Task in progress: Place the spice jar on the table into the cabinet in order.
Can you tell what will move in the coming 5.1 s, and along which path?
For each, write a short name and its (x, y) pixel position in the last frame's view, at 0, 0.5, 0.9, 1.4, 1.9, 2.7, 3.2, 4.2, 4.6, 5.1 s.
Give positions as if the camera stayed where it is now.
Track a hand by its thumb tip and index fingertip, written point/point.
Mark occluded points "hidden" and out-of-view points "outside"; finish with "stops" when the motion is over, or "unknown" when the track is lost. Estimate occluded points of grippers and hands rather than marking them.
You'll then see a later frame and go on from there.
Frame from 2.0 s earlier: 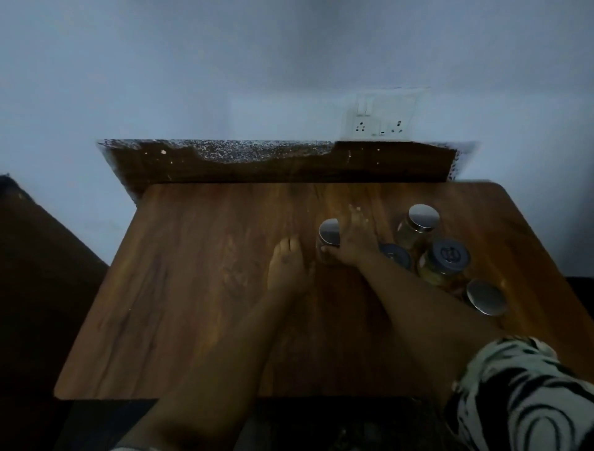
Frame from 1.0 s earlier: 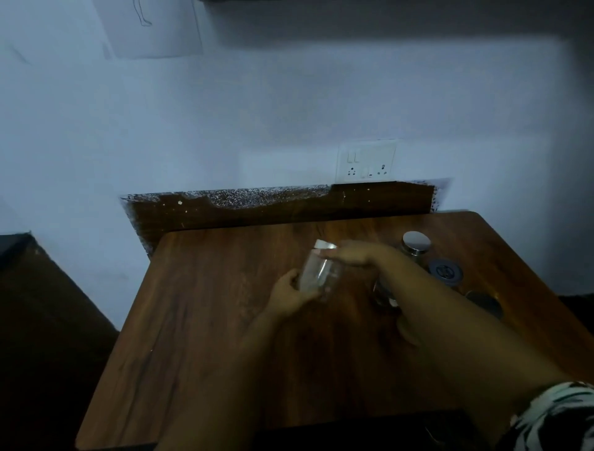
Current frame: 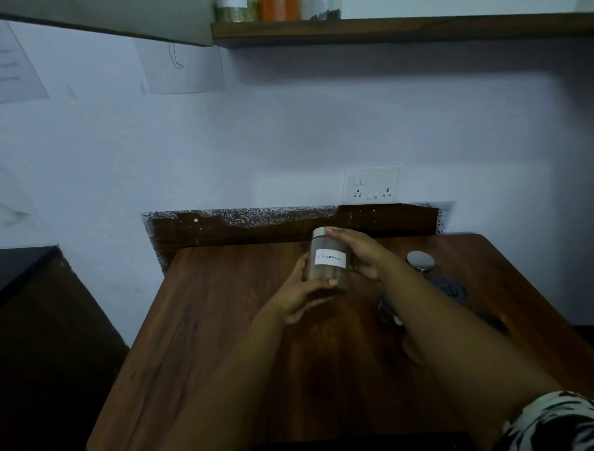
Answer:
steel-lidded cinnamon jar: (329, 259) (338, 241) (355, 158) outside outside outside outside outside outside outside
left hand: (338, 285)/(324, 255) (341, 262)/(321, 238) (350, 174)/(333, 157) outside (421, 0)/outside (369, 10)/(355, 21) (367, 15)/(354, 22) (369, 10)/(354, 22) (367, 16)/(353, 22) (376, 29)/(353, 27)
right hand: (325, 231)/(320, 233) (350, 205)/(329, 222) (385, 137)/(343, 150) outside outside outside outside outside outside (412, 12)/(415, 30)

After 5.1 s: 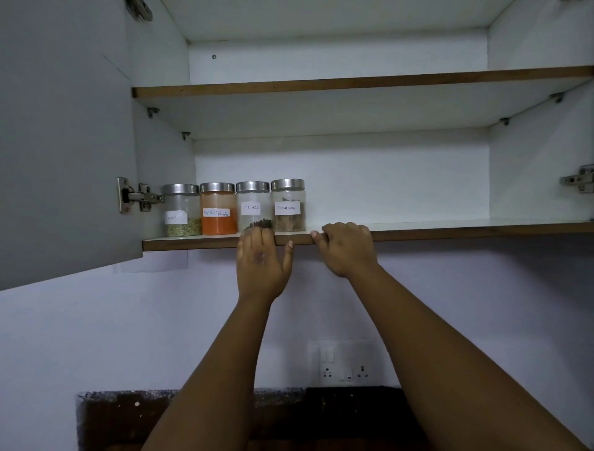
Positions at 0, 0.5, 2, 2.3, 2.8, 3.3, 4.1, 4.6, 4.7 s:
grey-lidded garam masala jar: hidden outside outside outside outside outside outside outside (343, 450)
left hand: (285, 242)/(269, 238) (282, 331)/(272, 290) outside outside outside outside outside outside/(322, 444) outside/(330, 408)
right hand: (315, 230)/(328, 238) (324, 324)/(336, 291) outside outside outside outside outside (369, 440)/outside (373, 399)/(354, 405)

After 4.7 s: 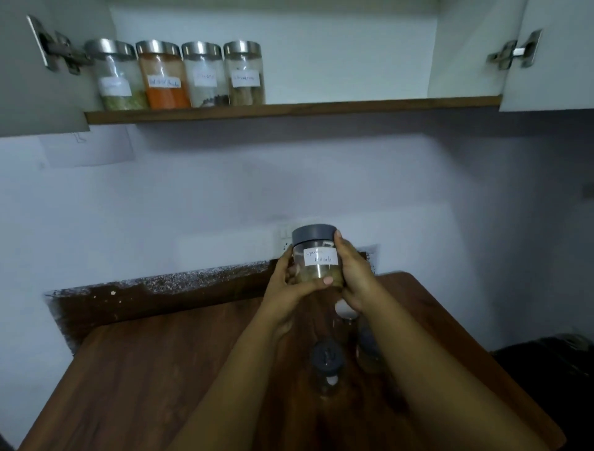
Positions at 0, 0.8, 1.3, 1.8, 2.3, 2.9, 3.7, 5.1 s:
grey-lidded garam masala jar: (316, 257) (304, 60) (293, 78) (287, 80) stops
left hand: (334, 285)/(302, 244) (315, 88)/(277, 37) (285, 105)/(269, 111) (286, 105)/(270, 110) (285, 107)/(271, 110) (285, 108)/(272, 111) (286, 128)/(269, 109) (400, 349)/(378, 323)
right hand: (334, 231)/(318, 243) (314, 45)/(316, 19) (297, 65)/(305, 47) (292, 61)/(314, 46) (284, 92)/(301, 74) (284, 99)/(299, 89) (314, 126)/(323, 99) (376, 303)/(377, 291)

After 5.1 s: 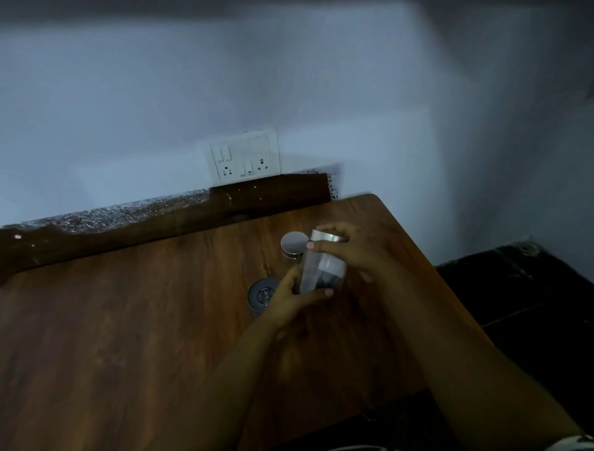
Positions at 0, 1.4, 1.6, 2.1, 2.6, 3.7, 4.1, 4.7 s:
steel-lidded black pepper jar: (323, 263) (302, 209) (288, 178) (272, 80) outside outside outside outside
left hand: (333, 298)/(316, 265) (307, 233)/(291, 186) (298, 207)/(267, 166) (284, 120)/(234, 48) outside outside outside outside
right hand: (310, 246)/(316, 228) (288, 167)/(288, 175) (291, 163)/(294, 153) (284, 117)/(284, 54) outside outside outside outside

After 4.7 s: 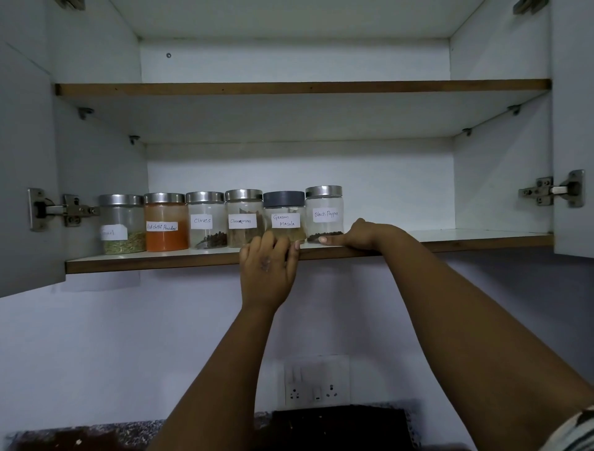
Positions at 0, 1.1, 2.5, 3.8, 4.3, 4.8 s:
grey-lidded black pepper jar: outside outside outside outside outside (353, 402)
left hand: (289, 241)/(282, 253) outside outside outside outside/(286, 447) (359, 435)/(334, 371)
right hand: (316, 241)/(346, 233) outside outside (275, 450)/(279, 450) (316, 420)/(297, 431) (374, 347)/(355, 363)

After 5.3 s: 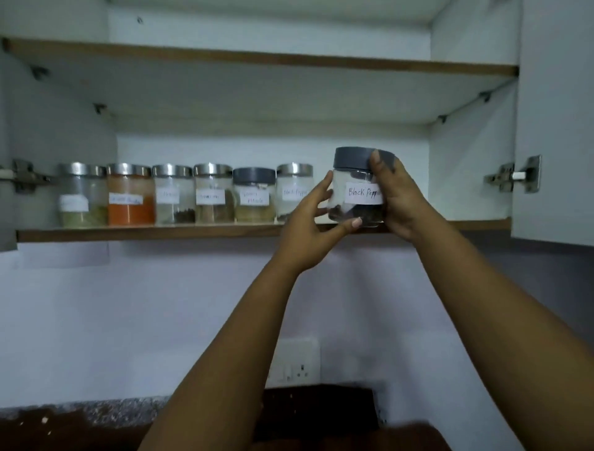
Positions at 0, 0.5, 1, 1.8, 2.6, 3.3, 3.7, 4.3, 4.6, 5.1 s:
grey-lidded black pepper jar: (360, 187) (344, 192) (334, 192) (335, 192) (334, 190) hidden hidden hidden hidden hidden
left hand: (358, 221)/(330, 171) (306, 212)/(300, 223) (305, 213)/(300, 223) (305, 214)/(300, 223) (311, 259)/(300, 233) outside outside outside outside outside
right hand: (362, 155)/(361, 159) (339, 175)/(349, 170) (340, 176)/(337, 189) (346, 173)/(341, 186) (358, 248)/(374, 225) outside outside outside outside (254, 446)/(271, 443)

